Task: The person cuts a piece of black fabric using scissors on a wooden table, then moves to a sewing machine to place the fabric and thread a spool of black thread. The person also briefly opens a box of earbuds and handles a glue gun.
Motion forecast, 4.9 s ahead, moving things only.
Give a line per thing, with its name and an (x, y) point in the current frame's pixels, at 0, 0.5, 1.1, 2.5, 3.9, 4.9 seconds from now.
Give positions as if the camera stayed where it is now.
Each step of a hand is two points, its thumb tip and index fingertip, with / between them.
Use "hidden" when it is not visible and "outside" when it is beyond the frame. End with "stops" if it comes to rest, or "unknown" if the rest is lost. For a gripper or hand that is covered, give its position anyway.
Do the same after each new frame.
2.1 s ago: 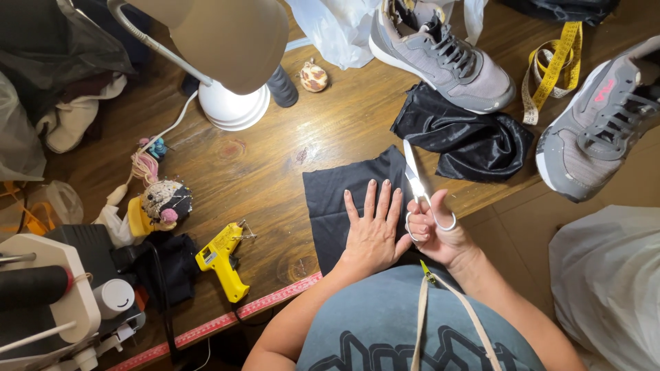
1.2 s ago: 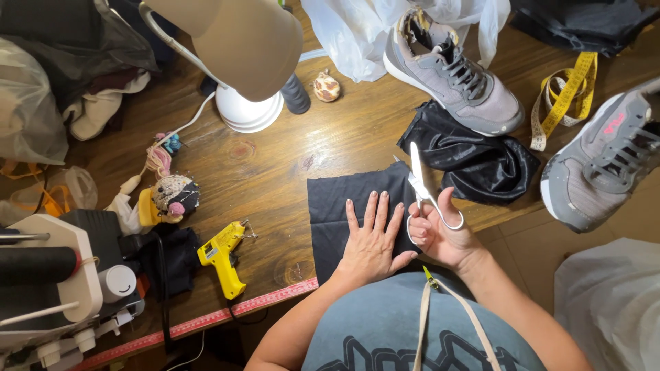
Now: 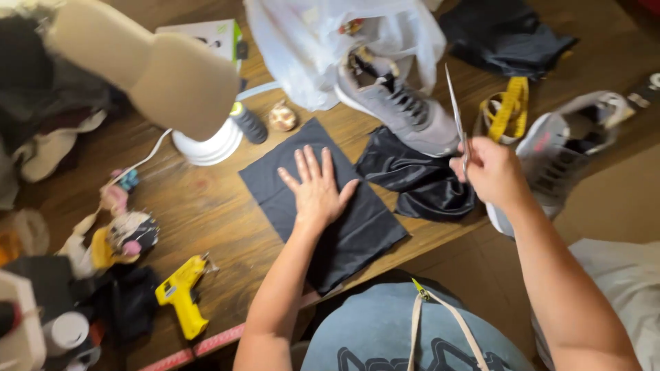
metal scissors: (461, 134) (459, 98) (454, 101) stops
left hand: (357, 184)/(326, 152) (361, 194)/(335, 157) (291, 163)/(290, 155) (270, 157)/(266, 156) (333, 169)/(312, 143) (261, 161)/(252, 149)
right hand: (451, 162)/(458, 149) (469, 108)/(466, 106) (352, 205)/(350, 204) (334, 124)/(333, 122) (348, 145)/(336, 140) (343, 135)/(338, 132)

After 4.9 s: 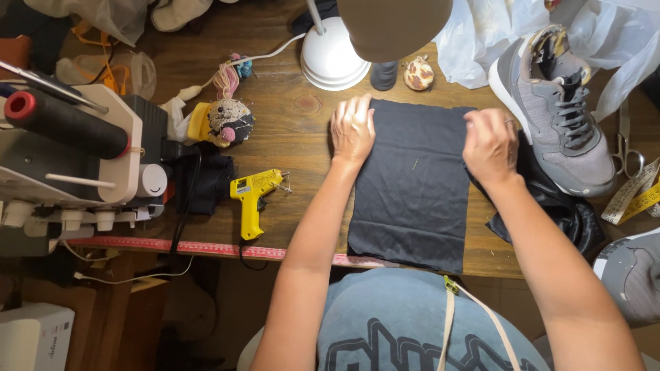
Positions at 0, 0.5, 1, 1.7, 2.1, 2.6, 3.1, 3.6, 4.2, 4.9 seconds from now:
metal scissors: (624, 142) (624, 142) (624, 142) (624, 142) (624, 142) (624, 142) (624, 142) (624, 142) (624, 142) (628, 119)
rectangular black fabric piece: (412, 185) (416, 181) (415, 178) (414, 182) (414, 185) (410, 194) (406, 193) (408, 191) (424, 198) (420, 183)
gray sneaker with worn lining: (554, 113) (554, 113) (554, 113) (554, 113) (554, 113) (554, 113) (554, 113) (554, 113) (567, 105) (534, 137)
crumpled shiny black fabric: (557, 211) (557, 211) (557, 211) (557, 211) (557, 211) (557, 211) (557, 211) (557, 211) (597, 202) (581, 203)
left hand: (372, 111)/(371, 95) (371, 171)/(373, 159) (376, 265)/(370, 251) (380, 256)/(376, 243) (399, 231)/(392, 207) (411, 235)/(399, 186) (394, 119)/(395, 100) (403, 123)/(401, 97) (440, 222)/(448, 163) (448, 230)/(475, 177)
right hand: (471, 123)/(468, 118) (465, 174)/(463, 171) (441, 273)/(448, 262) (440, 250)/(439, 249) (441, 237)/(443, 227) (473, 186)/(479, 179) (478, 139)/(483, 134) (480, 139)/(492, 126) (552, 167)/(558, 151) (606, 140)/(642, 136)

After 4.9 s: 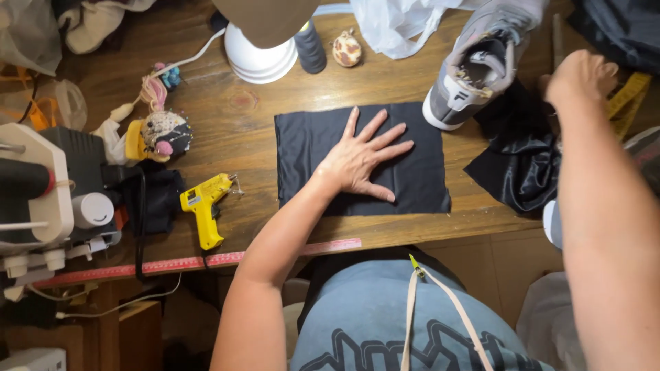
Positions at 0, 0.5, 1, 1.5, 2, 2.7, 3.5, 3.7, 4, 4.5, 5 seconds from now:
metal scissors: (559, 57) (619, 102) (460, 272) (449, 270) (440, 263) (449, 262) (441, 246) stops
rectangular black fabric piece: (361, 161) (348, 168) (351, 171) (350, 173) (348, 174) stops
left hand: (395, 202)/(412, 145) (410, 242)/(421, 185) (405, 256)/(421, 195) (407, 254)/(416, 190) (414, 253)/(414, 188) (416, 207)/(425, 198) (424, 211)/(432, 202) (426, 210)/(431, 208) stops
right hand: (542, 82)/(576, 71) (597, 91)/(592, 95) (468, 310)/(453, 287) (440, 294)/(436, 280) (423, 280)/(427, 280) (435, 279)/(434, 284) (437, 264)/(424, 263) (429, 264)/(424, 265) (426, 264)/(427, 272) (424, 268)/(427, 276) (423, 273)/(427, 282)

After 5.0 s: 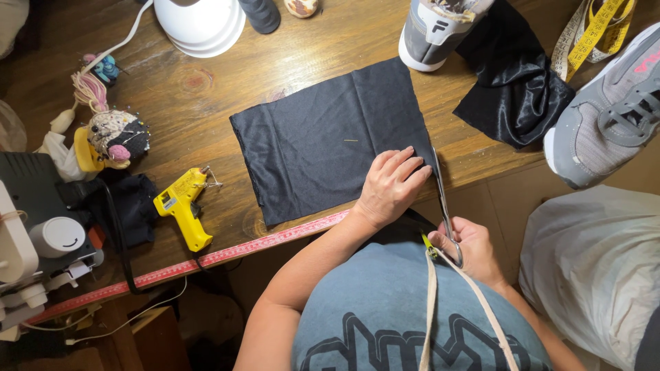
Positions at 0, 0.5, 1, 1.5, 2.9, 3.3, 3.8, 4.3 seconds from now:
metal scissors: (444, 206) (441, 194) (443, 198) (441, 186) (478, 153) (485, 113) stops
rectangular black fabric piece: (330, 141) (331, 142) (332, 142) (334, 143) (323, 165) (320, 172) (333, 168) (336, 160)
left hand: (427, 171)/(429, 170) (427, 173)/(430, 170) (426, 174)/(429, 171) (427, 175)/(431, 171) (395, 176)/(357, 129) (392, 178)/(349, 130) (385, 141)/(379, 95) (364, 79)/(357, 75)
right hand: (430, 233)/(436, 241) (429, 216)/(433, 223) (428, 224)/(436, 231) (424, 209)/(431, 217) (458, 188)/(480, 169) (482, 145)/(490, 132) (461, 176)/(463, 177) (563, 345)/(563, 360)

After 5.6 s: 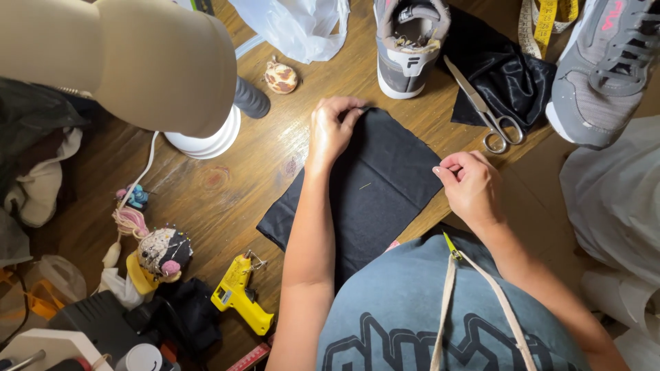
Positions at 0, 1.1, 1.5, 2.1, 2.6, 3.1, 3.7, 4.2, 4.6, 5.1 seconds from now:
rectangular black fabric piece: (356, 196) (351, 196) (351, 195) (354, 195) (355, 196) (354, 196) (354, 196) (353, 196) (354, 195) (370, 192)
left hand: (363, 111)/(364, 102) (353, 107)/(354, 102) (346, 113)/(356, 104) (384, 139)/(388, 130) (388, 139)/(384, 123) (376, 128)/(369, 122) (364, 121)/(358, 114) (360, 118)/(355, 115) (356, 116)/(354, 112) (340, 129)/(337, 128)
right hand: (439, 170)/(446, 165) (421, 155)/(428, 156) (417, 159)/(415, 157) (424, 168)/(423, 163) (430, 178)/(428, 176) (426, 174)/(432, 166) (429, 177)/(434, 172) (431, 177)/(437, 173) (436, 179)/(437, 173) (461, 185)/(463, 178)

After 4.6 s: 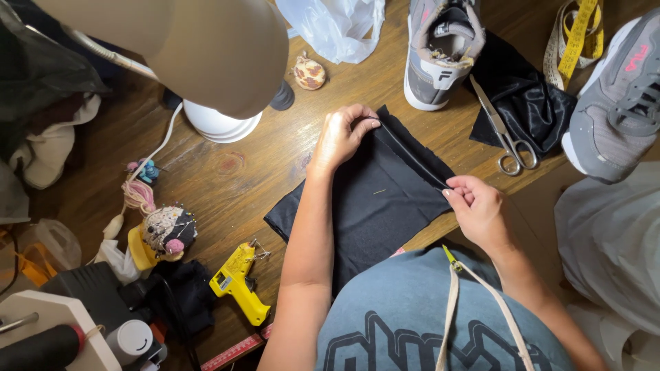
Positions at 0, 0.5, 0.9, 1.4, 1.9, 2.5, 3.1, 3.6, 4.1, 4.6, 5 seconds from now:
rectangular black fabric piece: (366, 199) (389, 197) outside outside outside outside outside outside outside outside outside
left hand: (379, 122)/(377, 118) (373, 131)/(369, 130) outside outside outside outside outside outside outside outside outside
right hand: (447, 193)/(449, 188) (477, 201)/(480, 194) (508, 334)/(492, 333) outside outside outside outside outside outside outside outside

